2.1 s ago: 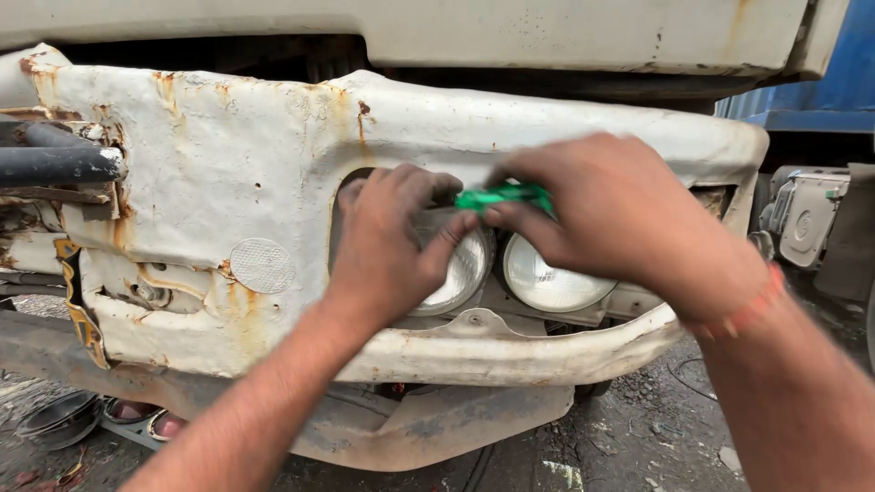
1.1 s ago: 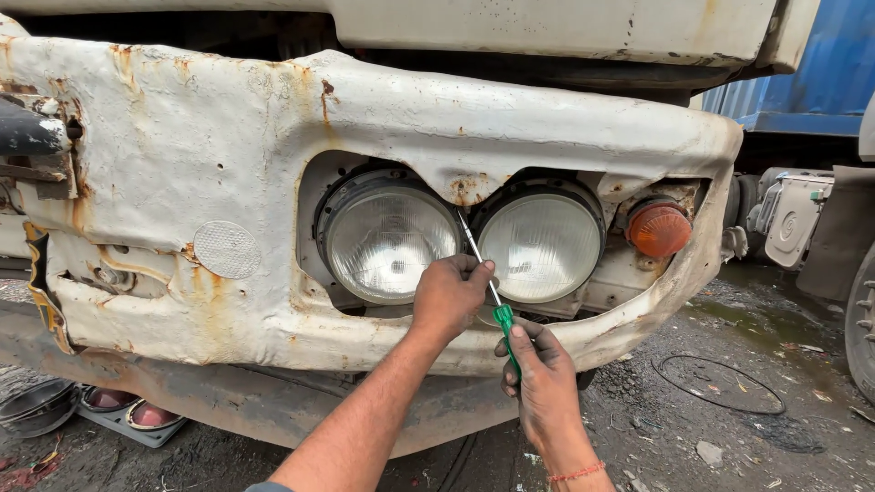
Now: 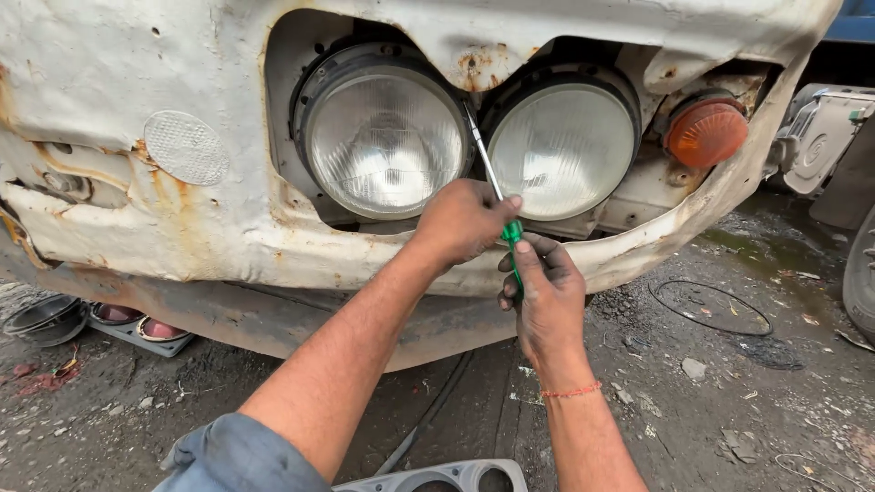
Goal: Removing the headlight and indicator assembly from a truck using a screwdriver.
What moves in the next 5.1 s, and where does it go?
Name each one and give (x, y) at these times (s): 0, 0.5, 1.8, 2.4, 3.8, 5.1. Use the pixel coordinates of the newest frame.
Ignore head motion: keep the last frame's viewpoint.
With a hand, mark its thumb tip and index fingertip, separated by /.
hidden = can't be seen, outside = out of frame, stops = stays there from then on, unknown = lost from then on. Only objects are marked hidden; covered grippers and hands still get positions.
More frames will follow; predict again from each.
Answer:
green-handled screwdriver: (503, 208) (503, 210) (535, 238) (579, 186) outside outside
left hand: (523, 210)/(498, 222) (514, 192)/(496, 217) (416, 177)/(406, 161) (364, 173)/(293, 132) (327, 28)/(335, 0) (337, 16)/outside
right hand: (522, 248)/(519, 242) (632, 291)/(608, 275) (537, 267)/(542, 244) (603, 234)/(618, 203) outside unknown

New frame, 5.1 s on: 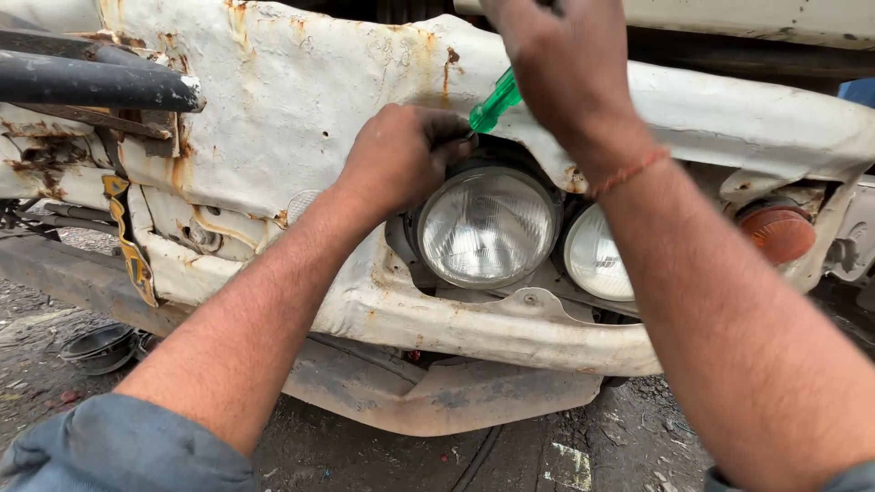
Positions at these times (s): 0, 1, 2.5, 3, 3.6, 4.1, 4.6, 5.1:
green-handled screwdriver: (479, 123) (573, 340) (591, 331) (592, 335) (610, 342) (619, 349) (610, 354) (584, 372)
round glass headlight: (485, 225) (480, 230) (500, 227) (499, 225) (511, 228) (520, 229) (500, 241) (446, 288)
left hand: (468, 145)/(469, 131) (456, 230)/(418, 271) (470, 250)/(421, 248) (471, 257)/(419, 253) (490, 253)/(445, 279) (504, 261)/(457, 287) (462, 260)/(414, 260) (390, 328)/(366, 301)

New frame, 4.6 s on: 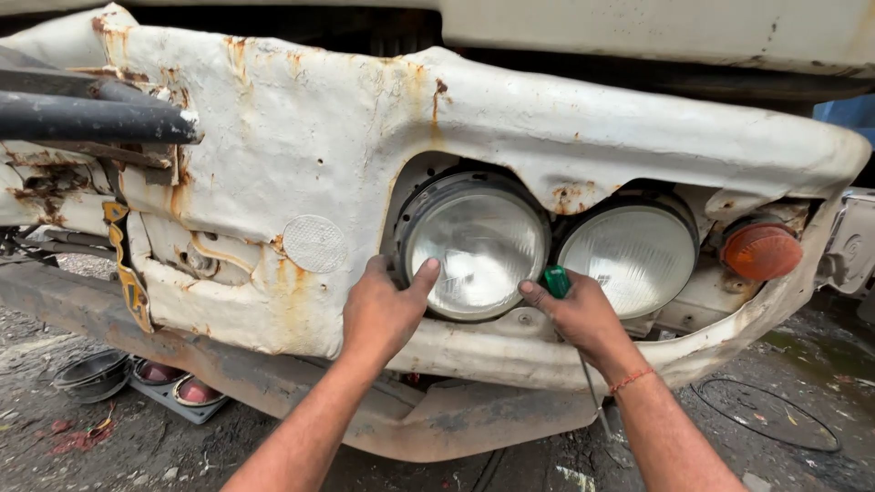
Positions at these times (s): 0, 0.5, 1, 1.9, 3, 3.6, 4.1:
green-handled screwdriver: (580, 355) (551, 370) (544, 435) (523, 425) (525, 451) (525, 461) (492, 472)
round glass headlight: (474, 251) (423, 295) (437, 377) (446, 385) (454, 404) (452, 413) (443, 432)
headlight wire with connector plug: hidden (413, 235) (449, 297) (456, 305) (458, 311) (450, 310) (440, 298)
left hand: (438, 269)/(395, 271) (369, 331)/(350, 310) (332, 386)/(361, 352) (411, 290)/(385, 312) (473, 312)/(473, 327) (462, 306)/(466, 329) (450, 289)/(456, 308)
right hand: (521, 291)/(537, 301) (485, 337)/(503, 289) (485, 439)/(510, 382) (453, 430)/(499, 356) (470, 464)/(505, 391) (473, 468)/(505, 408) (466, 474)/(481, 428)

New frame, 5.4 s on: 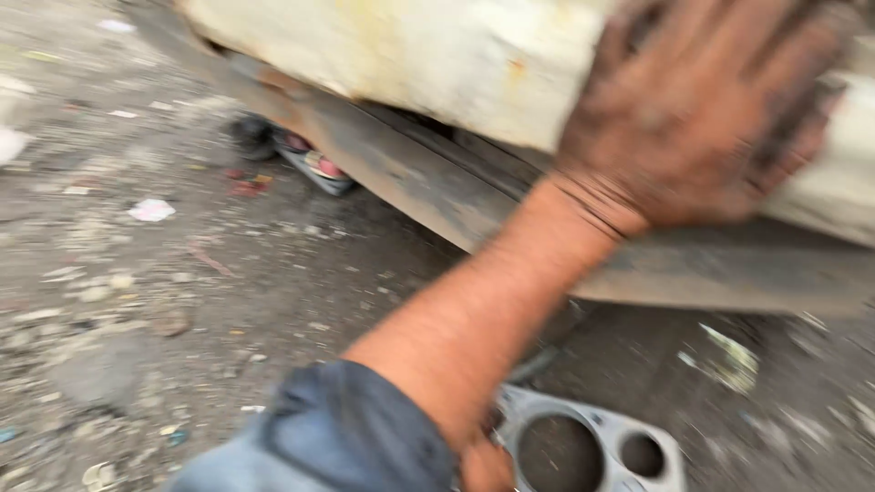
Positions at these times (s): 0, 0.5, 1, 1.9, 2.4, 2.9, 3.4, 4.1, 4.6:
green-handled screwdriver: hidden hidden (545, 359) outside outside outside hidden hidden hidden
left hand: (831, 94)/(851, 6) (714, 81)/outside (574, 125)/(570, 68) (631, 132)/(600, 64) (764, 301)/(745, 229) (828, 360)/(832, 347) unknown

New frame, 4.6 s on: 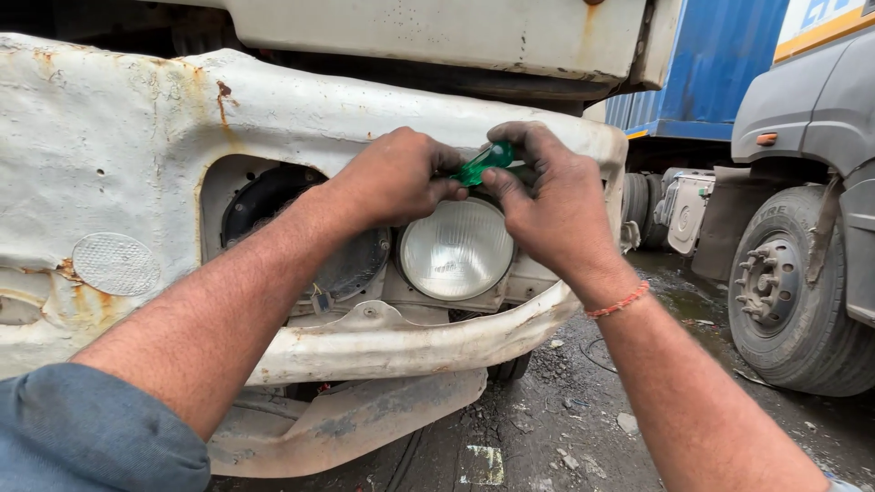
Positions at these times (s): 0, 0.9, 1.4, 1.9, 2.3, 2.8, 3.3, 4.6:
green-handled screwdriver: (465, 175) (466, 162) (471, 161) (476, 162) (488, 158) (483, 161) (482, 155) (490, 149)
left hand: (463, 196)/(464, 179) (463, 186)/(459, 176) (466, 183)/(469, 168) (475, 188)/(475, 154) (479, 179)/(472, 159) (475, 180)/(464, 163) (484, 177)/(463, 163) (493, 167)/(477, 156)
right hand: (488, 175)/(495, 138) (487, 161)/(494, 124) (489, 159)/(500, 126) (496, 159)/(511, 129) (506, 156)/(516, 122) (505, 157)/(518, 126) (510, 121)/(522, 103) (499, 58)/(515, 46)

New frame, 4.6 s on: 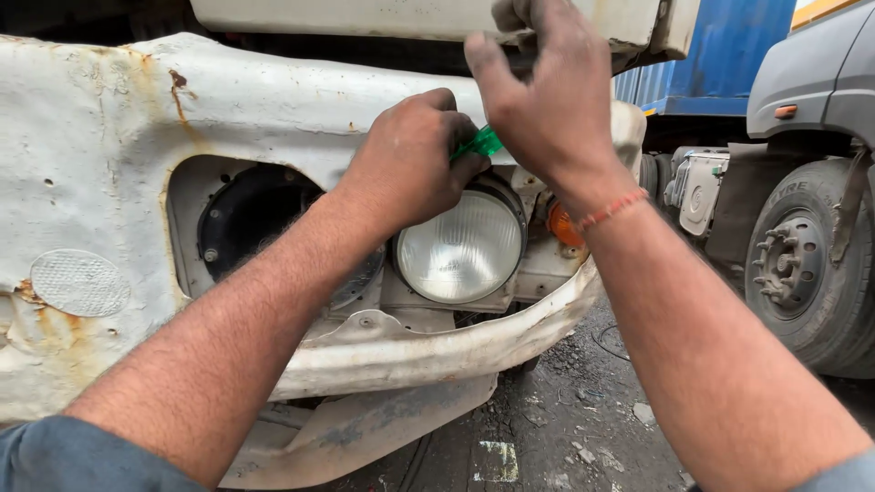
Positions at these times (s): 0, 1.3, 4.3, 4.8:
green-handled screwdriver: (476, 145) (480, 140) (492, 149) (585, 300)
left hand: (480, 165)/(461, 153) (489, 163)/(475, 131) (493, 162)/(479, 141) (573, 307)/(569, 276)
right hand: (479, 39)/(499, 25) (486, 107)/(499, 86) (474, 59)/(484, 64) (630, 329)/(627, 306)

